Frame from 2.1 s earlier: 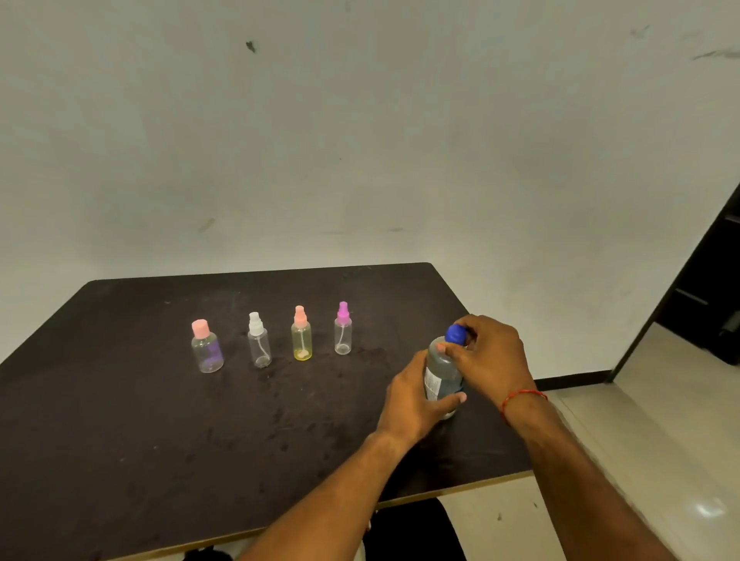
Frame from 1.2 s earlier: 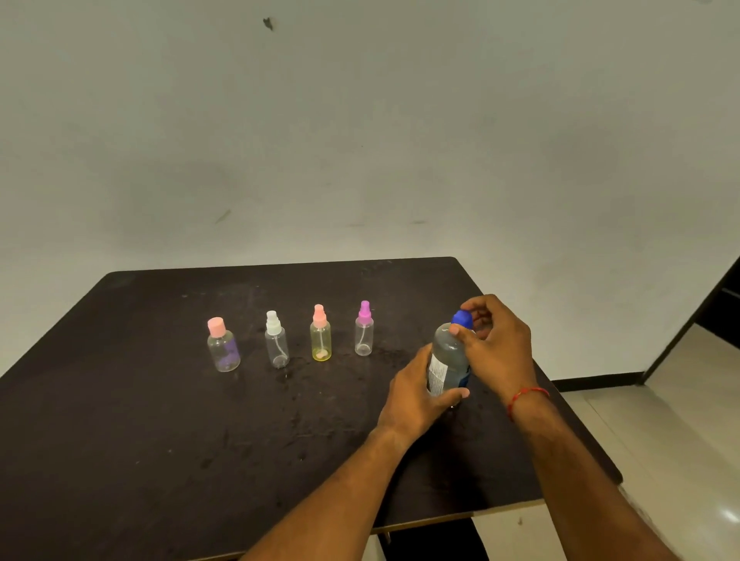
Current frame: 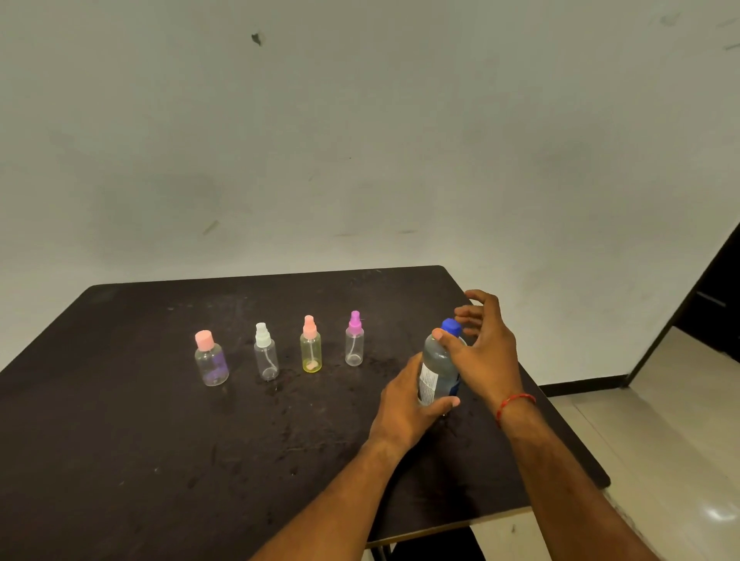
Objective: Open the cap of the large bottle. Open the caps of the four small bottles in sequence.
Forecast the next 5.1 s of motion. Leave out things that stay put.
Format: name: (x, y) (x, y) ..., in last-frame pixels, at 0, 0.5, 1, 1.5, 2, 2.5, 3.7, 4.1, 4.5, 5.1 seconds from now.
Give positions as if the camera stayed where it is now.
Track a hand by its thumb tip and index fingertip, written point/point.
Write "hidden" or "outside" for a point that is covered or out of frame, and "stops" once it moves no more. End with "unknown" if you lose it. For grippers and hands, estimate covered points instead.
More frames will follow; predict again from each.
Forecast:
blue screw cap: (452, 327) (450, 328) (451, 327) (451, 326) (451, 327) (466, 326) hidden (461, 441) stops
small clear spray bottle: (354, 349) (354, 349) (354, 349) (354, 349) (354, 349) (354, 349) (354, 349) (354, 349) (349, 352) (338, 378)
purple spray cap with tube: (355, 320) (355, 320) (355, 320) (355, 320) (355, 320) (355, 320) (355, 320) (355, 320) (355, 321) (346, 351)
left hand: (459, 398)/(439, 356) (461, 398)/(437, 355) (462, 398)/(437, 353) (461, 398)/(437, 353) (460, 398)/(438, 354) (460, 398)/(435, 354) (344, 374)/(342, 369) (343, 381)/(341, 370) (344, 379)/(329, 350) (352, 383)/(343, 379)
right hand: (433, 332)/(464, 295) (433, 333)/(462, 300) (432, 330)/(463, 298) (434, 332)/(460, 297) (434, 333)/(460, 296) (453, 333)/(460, 313) (402, 417)/(411, 401) (345, 331)/(359, 314) (343, 329)/(352, 328) (333, 367)/(332, 357)

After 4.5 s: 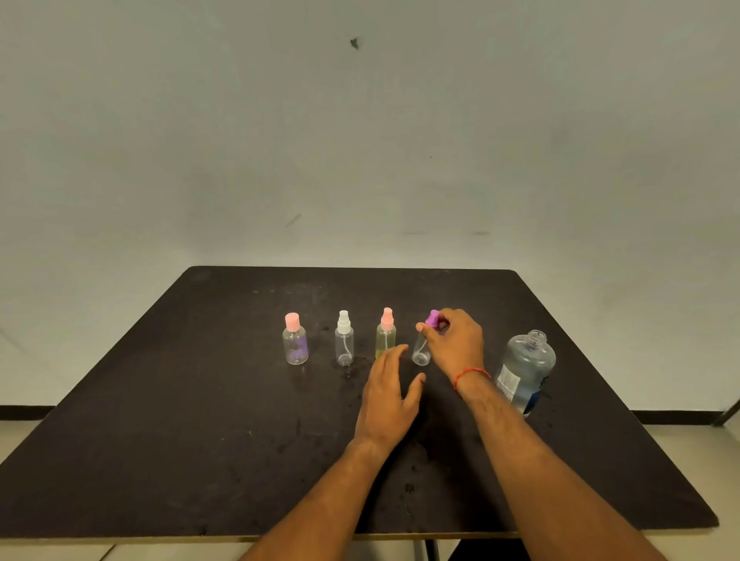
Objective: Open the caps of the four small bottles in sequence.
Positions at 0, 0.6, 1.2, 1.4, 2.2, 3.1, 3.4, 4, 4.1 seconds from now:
small clear spray bottle: (423, 348) (415, 372) stops
purple spray cap with tube: (432, 318) (428, 345) (428, 343) (430, 343) (432, 342) stops
left hand: (420, 373)/(406, 344) (430, 377)/(419, 373) (429, 371)/(421, 366) (431, 374)/(420, 364) (433, 379)/(422, 357) stops
right hand: (420, 325)/(429, 325) (414, 360)/(414, 350) (411, 351)/(429, 315) (420, 352)/(426, 320) (417, 349)/(428, 322) (418, 353)/(429, 325) (414, 355)/(427, 321) (413, 351)/(428, 331) (419, 354)/(426, 342)

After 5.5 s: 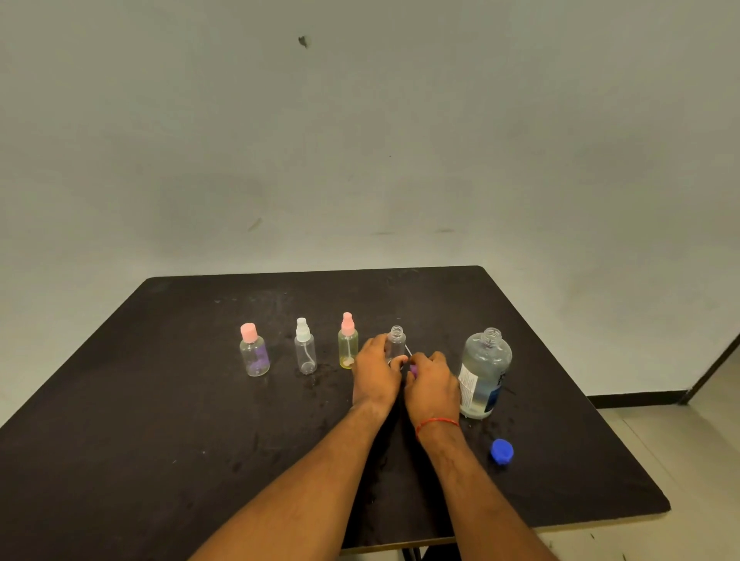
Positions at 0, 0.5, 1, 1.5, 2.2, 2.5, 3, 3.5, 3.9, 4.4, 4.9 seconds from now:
small yellowish spray bottle: (348, 350) (348, 350) (348, 350) (348, 350) (333, 359) (326, 373) (334, 376) stops
pink spray cap with tube: (347, 322) (347, 322) (347, 322) (347, 322) (341, 326) (342, 337) (344, 342) stops
left hand: (402, 359)/(397, 345) (399, 363)/(398, 345) (379, 361)/(364, 339) (340, 371)/(330, 358) (339, 373)/(324, 348) (347, 378)/(334, 358) (353, 385)/(340, 361) stops
right hand: (414, 367)/(412, 367) (415, 366)/(413, 370) (407, 369)/(409, 367) (386, 346)/(394, 333) (333, 331)/(343, 337) (327, 346)/(338, 343) (335, 352)/(338, 348) (339, 357)/(345, 355) (346, 356)/(345, 355) (346, 360)/(336, 356) (343, 363)/(328, 347)

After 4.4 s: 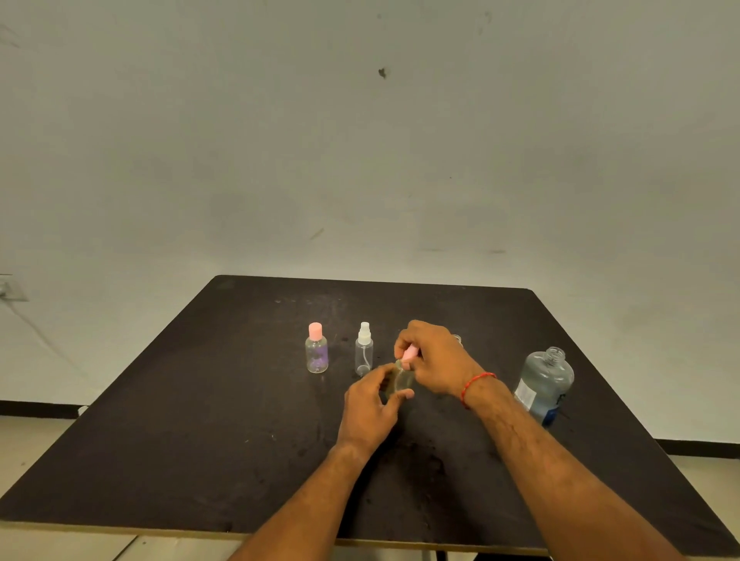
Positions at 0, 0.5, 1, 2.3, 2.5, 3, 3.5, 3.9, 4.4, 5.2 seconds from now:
small yellowish spray bottle: (398, 381) (398, 378) (399, 377) (392, 362) (398, 353) (402, 356) (400, 356) (400, 355) (401, 358) hidden
pink spray cap with tube: (409, 354) (408, 352) (412, 349) (456, 358) (442, 373) (425, 381) (423, 379) (422, 381) (425, 376) hidden
left hand: (414, 390)/(402, 366) (412, 390)/(400, 367) (411, 388)/(398, 364) (403, 376)/(393, 355) (409, 369)/(400, 352) (408, 370)/(403, 350) (406, 369)/(401, 351) (411, 367)/(397, 346) (370, 358)/(362, 351) (355, 369)/(340, 349)
right hand: (407, 365)/(399, 359) (404, 367)/(392, 350) (406, 359)/(392, 335) (452, 361)/(454, 353) (435, 373)/(438, 369) (425, 382)/(426, 376) (422, 375)/(425, 377) (421, 383)/(424, 383) (409, 367)/(417, 358) (351, 337)/(361, 332)

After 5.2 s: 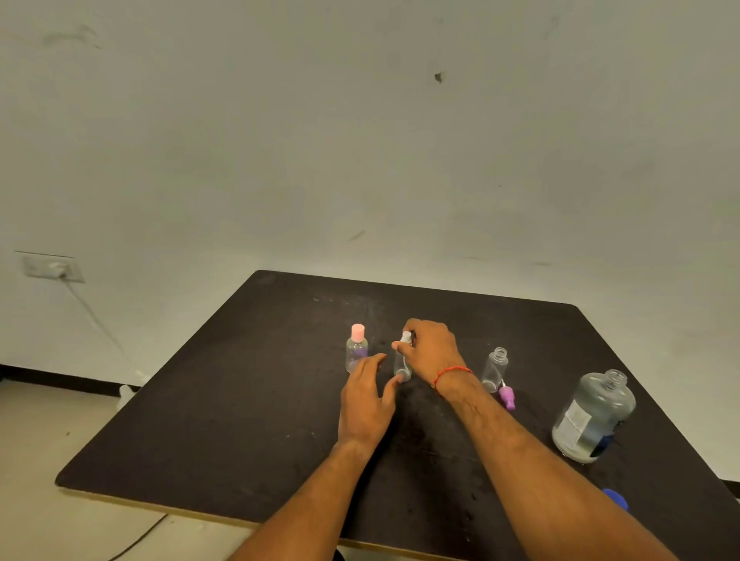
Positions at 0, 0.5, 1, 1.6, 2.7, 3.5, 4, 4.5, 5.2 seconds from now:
small clear spray bottle: (401, 364) (388, 373) (390, 376) (389, 377) (389, 377) (389, 377) (384, 367) (390, 358) (393, 357)
white spray cap with tube: (406, 338) (403, 344) (407, 346) (404, 348) (404, 349) (411, 346) (448, 330) (430, 393) (415, 388)
left hand: (396, 375)/(381, 353) (398, 382)/(388, 358) (404, 385)/(392, 359) (405, 384)/(391, 359) (405, 385)/(392, 361) (408, 385)/(393, 361) (394, 379)/(384, 357) (401, 371)/(392, 354) (398, 373)/(397, 358)
right hand: (394, 342)/(404, 338) (388, 348)/(397, 348) (390, 353)/(399, 346) (398, 363)/(395, 351) (398, 368)/(388, 344) (401, 352)/(401, 351) (444, 335)/(436, 326) (421, 391)/(420, 387) (410, 384)/(416, 383)

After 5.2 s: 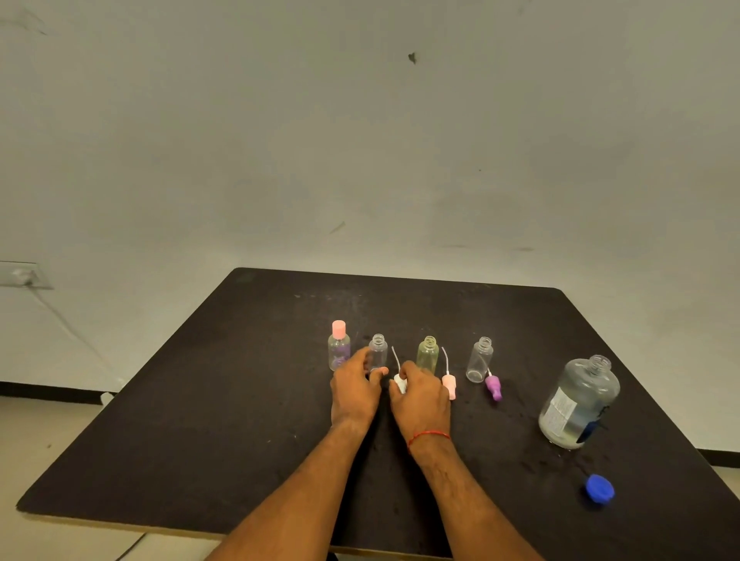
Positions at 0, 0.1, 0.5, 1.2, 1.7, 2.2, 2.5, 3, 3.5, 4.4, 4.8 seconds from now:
small bottle with purple label: (338, 352) (338, 352) (338, 352) (338, 352) (338, 352) (334, 354) (321, 363) stops
pink screw cap: (339, 329) (339, 329) (339, 329) (339, 329) (339, 329) (339, 330) (328, 333) (324, 342) (327, 340) stops
left hand: (382, 369)/(381, 353) (382, 369)/(382, 356) (384, 369)/(382, 359) (369, 355)/(363, 355) (330, 363)/(316, 350) (338, 365)/(314, 340) (336, 370)/(320, 343) stops
right hand: (394, 379)/(401, 378) (392, 378)/(399, 377) (386, 378)/(396, 380) (389, 379)/(399, 382) (346, 347)/(356, 333) (328, 330)/(333, 322) (319, 337)/(322, 331) (321, 360)/(320, 344) (327, 353)/(321, 340) (323, 354)/(315, 344) (322, 341)/(323, 336)

